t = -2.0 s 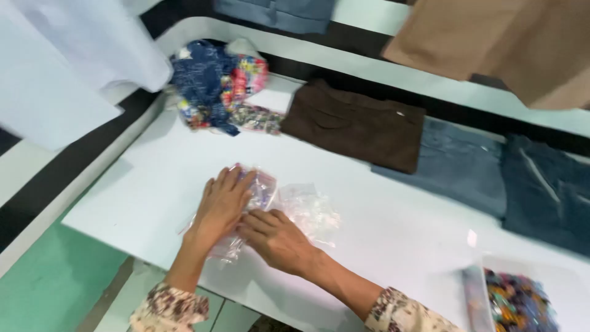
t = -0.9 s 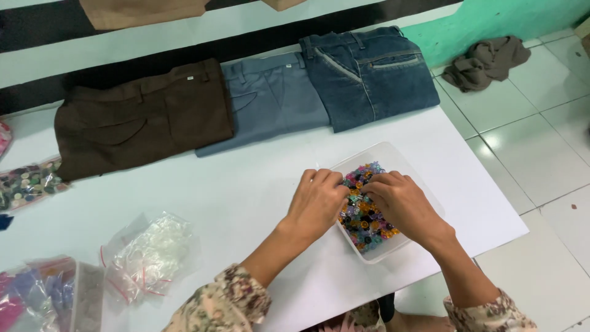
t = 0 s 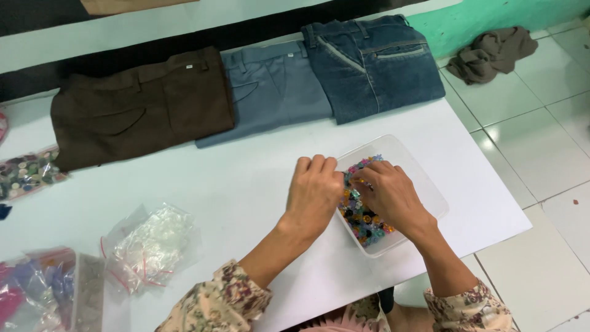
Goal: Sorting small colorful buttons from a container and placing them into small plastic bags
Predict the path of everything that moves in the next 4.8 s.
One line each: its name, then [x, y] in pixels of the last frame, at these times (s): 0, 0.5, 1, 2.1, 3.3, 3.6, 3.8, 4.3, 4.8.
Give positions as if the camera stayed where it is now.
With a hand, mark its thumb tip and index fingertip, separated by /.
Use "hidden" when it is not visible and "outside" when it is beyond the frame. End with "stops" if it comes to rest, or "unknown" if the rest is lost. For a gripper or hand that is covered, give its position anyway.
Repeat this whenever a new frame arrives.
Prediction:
orange button: hidden hidden hidden [301, 202] [261, 240] [253, 248] stops
left hand: [327, 183]/[330, 184] [257, 229]/[252, 226] [292, 205]/[291, 200] [304, 206]/[297, 203] [296, 238]/[296, 232] [356, 209]/[355, 214] [356, 204]/[357, 208] [356, 197]/[359, 197] [264, 258]/[260, 252]
right hand: [360, 186]/[359, 180] [274, 228]/[273, 223] [325, 208]/[321, 204] [349, 196]/[341, 181] [319, 246]/[314, 231] [379, 216]/[374, 206] [386, 217]/[379, 216] [378, 206]/[376, 200] [303, 255]/[298, 246]

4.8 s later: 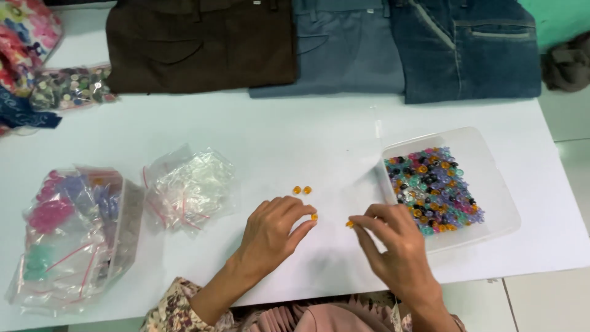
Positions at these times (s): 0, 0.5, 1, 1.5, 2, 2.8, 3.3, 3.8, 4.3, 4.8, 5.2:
orange button: [314, 217] [293, 230] hidden hidden hidden [299, 232] stops
orange button: [350, 224] [308, 226] stops
orange button: hidden hidden hidden hidden hidden hidden hidden hidden hidden [389, 173] [360, 179]
left hand: [313, 221]/[311, 214] [293, 234]/[293, 221] [368, 219]/[371, 213] [410, 201]/[412, 203] [412, 191]/[414, 191] [298, 250]/[296, 244] [307, 226]/[310, 216] [401, 168]/[403, 179] [402, 165]/[400, 177] [349, 161]/[347, 157] [297, 178]/[297, 178]
right hand: [356, 228]/[354, 218] [313, 225]/[310, 218] [412, 217]/[414, 205] [431, 222]/[428, 216] [429, 208]/[432, 202] [313, 247]/[313, 239] [350, 246]/[349, 236] [436, 169]/[435, 164] [435, 178]/[433, 173] [390, 178]/[390, 168] [320, 180]/[317, 177]

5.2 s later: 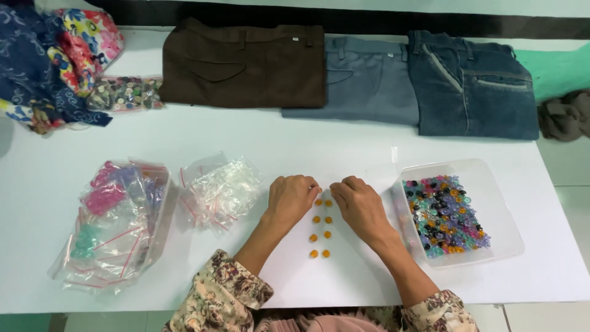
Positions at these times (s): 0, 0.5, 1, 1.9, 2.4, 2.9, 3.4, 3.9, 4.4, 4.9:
small clear zip bag with red seal: hidden hidden hidden [248, 189] [245, 168] [260, 165] [293, 182] [292, 188] [291, 186] [289, 183]
small clear zip bag with red seal: hidden hidden hidden [224, 271] [232, 257] hidden hidden hidden hidden hidden
orange button: [377, 191] [348, 195] [322, 199] [322, 199] [322, 199] [322, 199] [322, 199] [322, 199] [322, 199] hidden
left hand: [315, 190]/[315, 190] [298, 190]/[300, 193] [204, 227]/[204, 220] [242, 198]/[243, 182] [237, 166]/[238, 166] [264, 164]/[255, 171] [292, 176]/[284, 183] [313, 201]/[294, 161] [303, 198]/[302, 170] [301, 194]/[297, 167]
right hand: [337, 193]/[334, 190] [311, 192]/[308, 185] [212, 189]/[207, 179] [267, 188]/[259, 188] [258, 255]/[256, 253] [295, 182]/[288, 176] [297, 191]/[301, 176] [304, 196]/[303, 198] [313, 187]/[308, 178] [311, 199]/[307, 202]

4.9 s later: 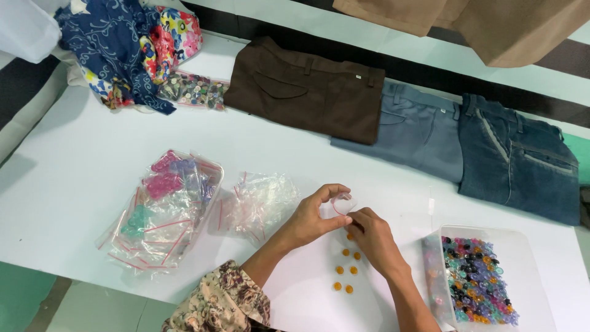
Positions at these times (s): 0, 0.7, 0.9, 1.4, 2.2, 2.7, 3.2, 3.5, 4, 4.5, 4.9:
small clear zip bag with red seal: [339, 206] [344, 213] [343, 213] [335, 200] [344, 214] [343, 213] [343, 214] [345, 217] stops
orange button: [357, 255] [357, 255] [357, 255] [357, 255] [357, 255] [357, 255] [366, 243] [372, 235] hidden hidden hidden
orange button: [353, 270] [353, 270] [353, 270] [353, 270] [353, 270] [353, 270] [353, 270] [353, 270] [353, 270] [353, 270] [362, 254]
left hand: [350, 219]/[349, 192] [354, 229]/[355, 199] [354, 228]/[355, 198] [347, 217]/[343, 183] [354, 231]/[356, 199] [354, 230]/[354, 196] [356, 228]/[357, 200] [358, 231]/[360, 202] [359, 240]/[362, 206] stops
right hand: [349, 225]/[344, 227] [365, 215]/[364, 203] [362, 217]/[362, 203] [347, 242]/[343, 233] [367, 218]/[365, 206] [369, 233]/[367, 224] [346, 255]/[340, 248] [371, 241]/[370, 228] [368, 225]/[368, 212] [365, 269]/[361, 256] [339, 273]/[332, 264]

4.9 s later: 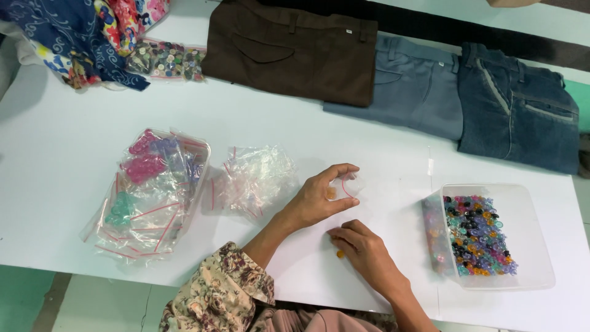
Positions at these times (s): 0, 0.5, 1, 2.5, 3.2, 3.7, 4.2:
small clear zip bag with red seal: [343, 188] [344, 190] [343, 192] [344, 192] [330, 186] [353, 182] [362, 178]
orange button: [359, 219] [372, 196] [361, 186] hidden hidden hidden hidden
orange button: [348, 255] [348, 255] [348, 255] [358, 187] hidden hidden hidden
left hand: [356, 203]/[357, 172] [357, 206]/[358, 173] [356, 210]/[356, 175] [358, 211]/[358, 175] [330, 164]/[349, 160] [347, 174]/[356, 169] [354, 200]/[351, 192]
right hand: [337, 241]/[330, 233] [371, 202]/[370, 189] [365, 193]/[364, 180] [364, 196]/[362, 183] [369, 175]/[368, 164] [357, 185]/[355, 189] [356, 182]/[355, 182]

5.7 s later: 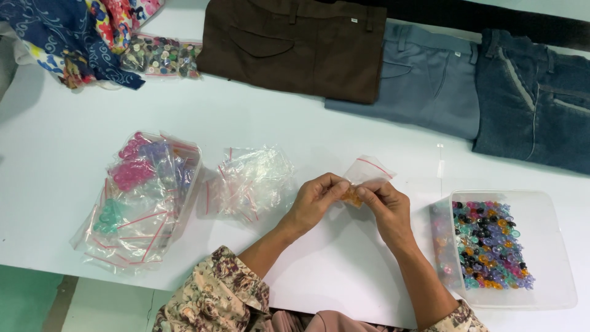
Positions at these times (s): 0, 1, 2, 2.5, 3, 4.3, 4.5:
left hand: [348, 185]/[352, 189] [355, 200]/[350, 194] [355, 191]/[352, 189] [347, 184]/[347, 191] [353, 191]/[351, 188] [344, 183]/[344, 183] [345, 183]/[345, 184]
right hand: [359, 190]/[357, 192] [357, 191]/[354, 190] [362, 186]/[359, 188] [358, 189]/[356, 189] [359, 190]/[357, 192] [344, 202]/[349, 201] [349, 198]/[352, 198]

